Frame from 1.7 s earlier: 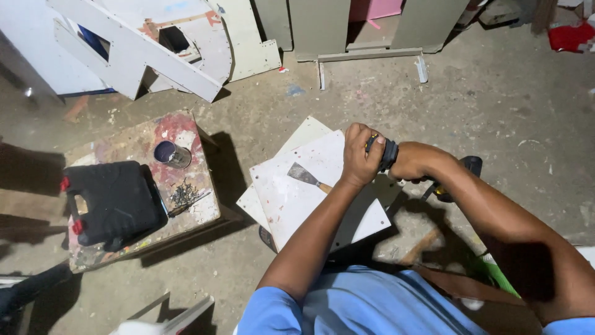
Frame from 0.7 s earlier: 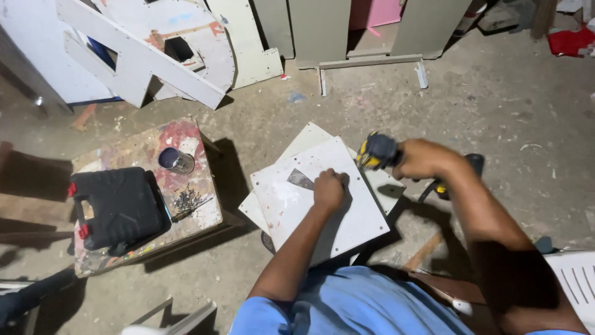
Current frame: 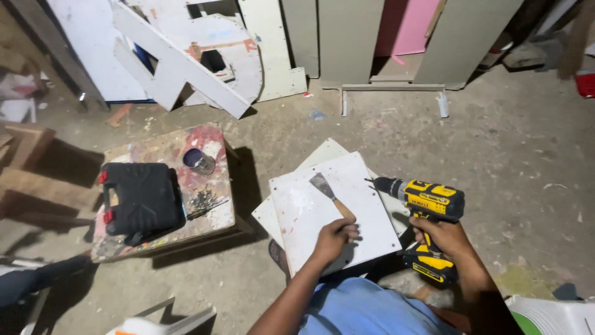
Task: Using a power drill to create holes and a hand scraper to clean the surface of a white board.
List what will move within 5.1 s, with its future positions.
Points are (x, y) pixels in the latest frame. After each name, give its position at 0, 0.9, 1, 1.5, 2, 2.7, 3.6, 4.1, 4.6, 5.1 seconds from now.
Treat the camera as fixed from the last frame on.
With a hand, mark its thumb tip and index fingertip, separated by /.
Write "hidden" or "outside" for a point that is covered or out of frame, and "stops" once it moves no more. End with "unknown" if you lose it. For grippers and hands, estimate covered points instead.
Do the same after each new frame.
yellow and black cordless drill: (430, 214) (319, 255) (316, 251) (332, 247) stops
wooden-handled metal scraper: (332, 197) (332, 197) (332, 197) (323, 177) (368, 179) (359, 164) (359, 159) (369, 165) (363, 149) (365, 150)
white square board with holes: (335, 216) (335, 216) (335, 216) (335, 216) (342, 212) (328, 209) stops
left hand: (347, 232)/(354, 224) (311, 241)/(302, 243) (307, 236)/(299, 240) (315, 175)/(309, 169) (342, 174)/(328, 165) (354, 170)/(347, 157) (354, 168)/(347, 157) (350, 157)/(340, 158) (347, 163)/(340, 160) (350, 166)/(340, 160)
right hand: (410, 220)/(415, 223) (333, 265)/(321, 239) (327, 250)/(324, 231) (329, 197)/(332, 190) (365, 172)/(370, 172) (361, 160)/(368, 164) (361, 167)/(363, 163) (371, 158)/(371, 165) (366, 166)/(365, 164) (360, 168)/(362, 169)

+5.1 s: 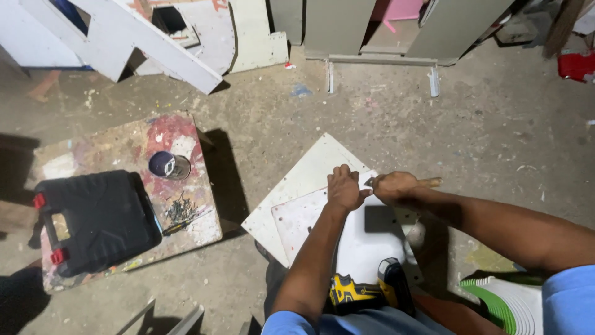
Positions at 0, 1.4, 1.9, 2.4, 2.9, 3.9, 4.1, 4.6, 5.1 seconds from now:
yellow and black cordless drill: (361, 291) (361, 291) (361, 291) (361, 291) (361, 291) (361, 291) (361, 291) (361, 291) (345, 304)
wooden-handled metal scraper: (402, 183) (408, 177) (404, 203) (385, 205) (387, 192) (403, 182) (391, 187) (397, 230) (362, 254)
white square board with holes: (346, 234) (348, 240) (346, 237) (346, 238) (349, 237) (346, 234) (347, 233) (350, 249) (350, 249)
left hand: (373, 191)/(357, 178) (372, 192)/(356, 178) (373, 179)/(352, 176) (364, 183)/(358, 177) (364, 183)/(359, 175) (366, 188)/(359, 175) (368, 187)/(357, 176) (331, 166)/(335, 162) (238, 296)/(232, 294)
right hand: (379, 187)/(381, 188) (385, 181)/(387, 183) (395, 185)/(394, 188) (377, 182)/(381, 183) (376, 184)/(379, 177) (380, 185)/(379, 183) (380, 182)/(382, 182) (389, 228)/(381, 217) (344, 324)/(339, 278)

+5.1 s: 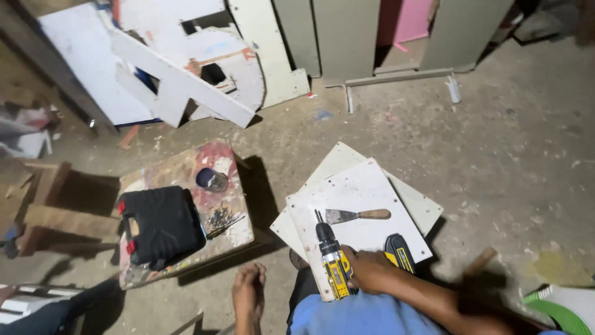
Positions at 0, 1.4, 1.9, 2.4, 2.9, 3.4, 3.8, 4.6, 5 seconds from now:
yellow and black cordless drill: (346, 265) (404, 255) (413, 243) (415, 208) (417, 184) (405, 153) (409, 150) (386, 151) (401, 139)
left hand: (257, 266)/(253, 265) (343, 195)/(344, 189) (359, 189)/(367, 188) (380, 176)/(382, 170) (379, 174)/(381, 168) (393, 117)/(389, 109) (394, 125)/(391, 120) (363, 134)/(358, 124) (335, 182)/(318, 170)
right hand: (348, 285)/(343, 246) (400, 276)/(401, 238) (401, 258)/(406, 239) (401, 215)/(409, 225) (402, 193)/(411, 194) (396, 161)/(399, 161) (397, 159)/(401, 162) (375, 162)/(381, 164) (395, 156)/(399, 155)

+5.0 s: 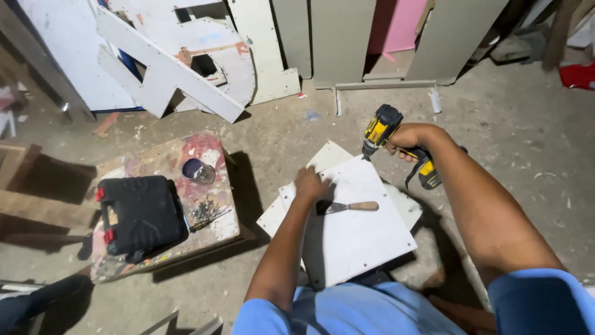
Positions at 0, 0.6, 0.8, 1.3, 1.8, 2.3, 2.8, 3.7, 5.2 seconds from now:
yellow and black cordless drill: (398, 140) (406, 144) (403, 135) (401, 140) (395, 134) (391, 147) (386, 161) (473, 283) (415, 251)
left hand: (331, 179)/(314, 166) (322, 192)/(305, 177) (323, 191)/(306, 177) (323, 192)/(306, 177) (321, 192)/(305, 178) (320, 194)/(304, 178) (320, 193)/(305, 180) (364, 167)/(344, 156) (312, 191)/(313, 179)
right hand: (392, 155)/(395, 155) (401, 157)/(409, 153) (399, 150)/(403, 147) (399, 151)/(405, 153) (394, 148)/(398, 147) (390, 155)/(395, 157) (380, 171)/(389, 173) (459, 285)/(460, 262) (401, 261)/(398, 245)

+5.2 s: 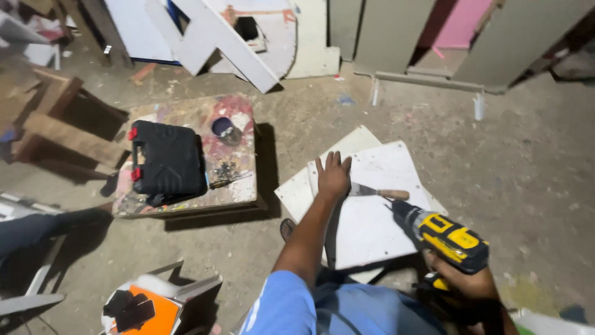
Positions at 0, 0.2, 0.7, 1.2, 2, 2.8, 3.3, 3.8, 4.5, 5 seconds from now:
yellow and black cordless drill: (448, 249) (460, 217) (408, 150) (401, 143) (388, 126) stops
left hand: (346, 171)/(348, 159) (337, 184)/(322, 168) (328, 181)/(322, 174) stops
right hand: (430, 256)/(430, 240) (442, 225)/(444, 211) (383, 158)/(399, 149) (384, 150)/(396, 151) (387, 143)/(389, 138) (378, 147)/(383, 141) (380, 146)/(385, 142) (379, 142)/(385, 143) (382, 140)/(389, 141) (385, 141)/(392, 142)

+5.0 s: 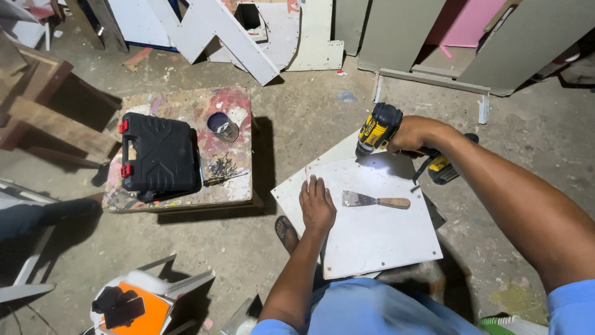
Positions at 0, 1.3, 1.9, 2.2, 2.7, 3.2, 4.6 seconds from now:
yellow and black cordless drill: (396, 137) (397, 134) (400, 139) (408, 145) (413, 230) (387, 249) (432, 246)
left hand: (326, 189)/(322, 179) (327, 188)/(323, 178) (327, 189)/(323, 179) (327, 188)/(323, 178) (335, 160)/(329, 150) (361, 166)/(356, 161) (348, 148)/(345, 148)
right hand: (391, 150)/(398, 151) (392, 147)/(403, 151) (393, 153)/(404, 157) (398, 161)/(408, 164) (408, 242)/(408, 248) (377, 257)/(380, 266) (463, 276)/(471, 210)

